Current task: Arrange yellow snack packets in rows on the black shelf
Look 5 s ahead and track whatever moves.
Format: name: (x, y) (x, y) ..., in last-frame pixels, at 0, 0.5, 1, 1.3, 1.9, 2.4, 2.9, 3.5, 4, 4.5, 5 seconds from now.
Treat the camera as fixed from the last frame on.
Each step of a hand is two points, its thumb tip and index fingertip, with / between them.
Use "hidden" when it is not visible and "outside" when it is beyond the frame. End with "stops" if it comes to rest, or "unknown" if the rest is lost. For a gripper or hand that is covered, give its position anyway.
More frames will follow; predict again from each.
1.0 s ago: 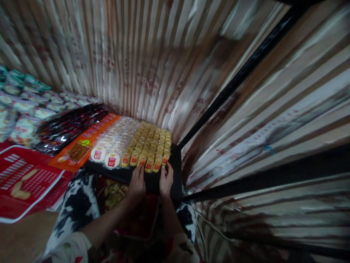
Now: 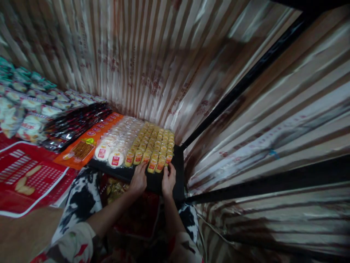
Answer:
left hand: (143, 175)/(148, 164) (138, 174)/(143, 162) (138, 168)/(141, 157) (139, 169)/(142, 158) (129, 171)/(131, 159) (130, 171)/(133, 159) (129, 173)/(133, 161) (133, 202)/(139, 201) (139, 196)/(143, 196) (140, 195)/(144, 196) (132, 194)/(139, 190)
right hand: (167, 167)/(169, 163) (167, 168)/(169, 163) (167, 168)/(169, 163) (167, 168)/(169, 163) (166, 167)/(168, 163) (166, 167)/(168, 163) (168, 168)/(168, 164) (148, 194)/(144, 190) (142, 193)/(138, 191) unknown

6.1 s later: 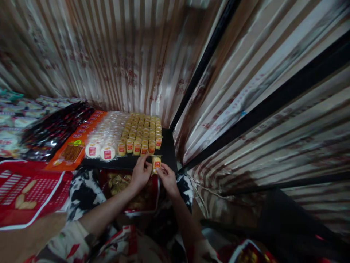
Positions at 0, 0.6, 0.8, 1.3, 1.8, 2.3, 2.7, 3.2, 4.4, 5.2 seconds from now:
yellow snack packet with red label: (157, 164) (153, 160) (156, 160) (163, 149) (160, 147) stops
left hand: (150, 165)/(151, 155) (146, 160)/(147, 160) (149, 161)/(149, 161) (156, 165)/(160, 158) (155, 165)/(159, 156) (153, 163)/(157, 154) (150, 164)/(155, 156) (145, 161)/(149, 154) unknown
right hand: (157, 168)/(157, 164) (158, 164)/(162, 159) (160, 163)/(161, 160) (166, 149)/(168, 145) (162, 147)/(164, 143) (160, 149)/(162, 145) (160, 149)/(163, 144) (159, 150)/(162, 145) (144, 198)/(140, 199) (151, 185)/(147, 183)

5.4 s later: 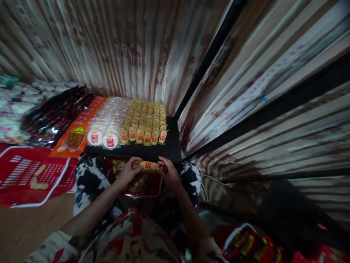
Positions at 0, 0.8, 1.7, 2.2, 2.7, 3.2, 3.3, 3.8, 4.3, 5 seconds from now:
yellow snack packet with red label: (149, 166) (154, 160) (169, 136) (176, 114) (171, 113) stops
left hand: (144, 167)/(142, 161) (154, 165)/(149, 163) (163, 141)/(164, 134) (174, 123)/(173, 122) (169, 127)/(170, 121) (169, 127)/(170, 121) (168, 127)/(171, 121) (167, 131)/(173, 128) (138, 177)/(143, 174) unknown
right hand: (157, 168)/(158, 159) (158, 158)/(158, 154) (170, 138)/(172, 135) (178, 116)/(178, 112) (172, 115)/(171, 112) (169, 115)/(171, 115) (169, 116)/(170, 116) (173, 118)/(172, 117) (162, 150)/(158, 149) (139, 186)/(137, 187)

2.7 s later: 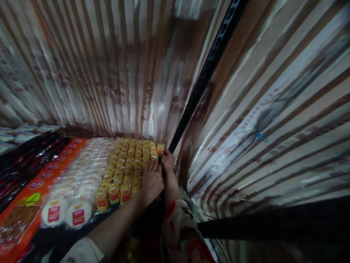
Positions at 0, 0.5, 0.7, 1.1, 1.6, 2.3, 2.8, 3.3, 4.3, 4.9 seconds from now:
yellow snack packet with red label: hidden hidden hidden hidden hidden hidden outside (131, 243) (171, 169) (163, 155)
left hand: (161, 175)/(161, 165) (161, 176)/(161, 165) (160, 175)/(161, 165) (159, 186)/(165, 179) outside unknown
right hand: (162, 153)/(162, 149) (160, 153)/(161, 152) (159, 153)/(160, 154) (164, 158)/(163, 156) (154, 226)/(148, 221) outside outside/(121, 261) (137, 253)/(144, 224) (172, 174)/(178, 164) (164, 157)/(166, 151)

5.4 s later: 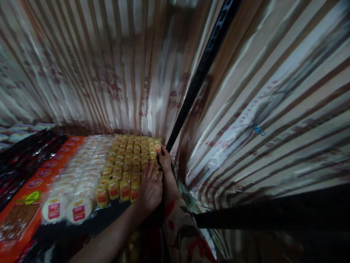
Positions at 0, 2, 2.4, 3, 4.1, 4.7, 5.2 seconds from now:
yellow snack packet with red label: hidden hidden hidden hidden outside (134, 241) (165, 165)
left hand: (160, 182)/(162, 173) outside outside outside/(121, 254) outside/(121, 260) (131, 241)/(136, 222) (157, 167)/(163, 155)

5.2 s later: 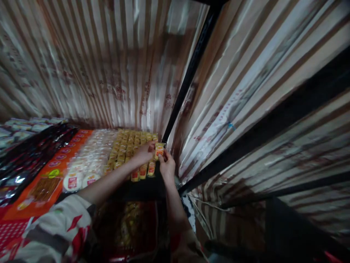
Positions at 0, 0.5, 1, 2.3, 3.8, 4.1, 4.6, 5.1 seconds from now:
yellow snack packet with red label: (160, 151) (159, 145) (157, 147) stops
yellow snack packet with red label: hidden hidden hidden hidden (115, 232) (119, 221) (128, 212) (132, 213)
left hand: (153, 151)/(158, 143) (157, 145)/(159, 144) (158, 149)/(159, 149) (163, 168)/(167, 162) (111, 232)/(113, 228) (119, 221)/(120, 220) (126, 216)/(127, 214) (123, 231)/(130, 212)
right hand: (160, 155)/(161, 148) (160, 147)/(161, 143) (157, 149)/(157, 144) (163, 151)/(162, 150) (121, 232)/(118, 235) (125, 218)/(123, 214) (131, 212)/(129, 213) (139, 207)/(138, 205)

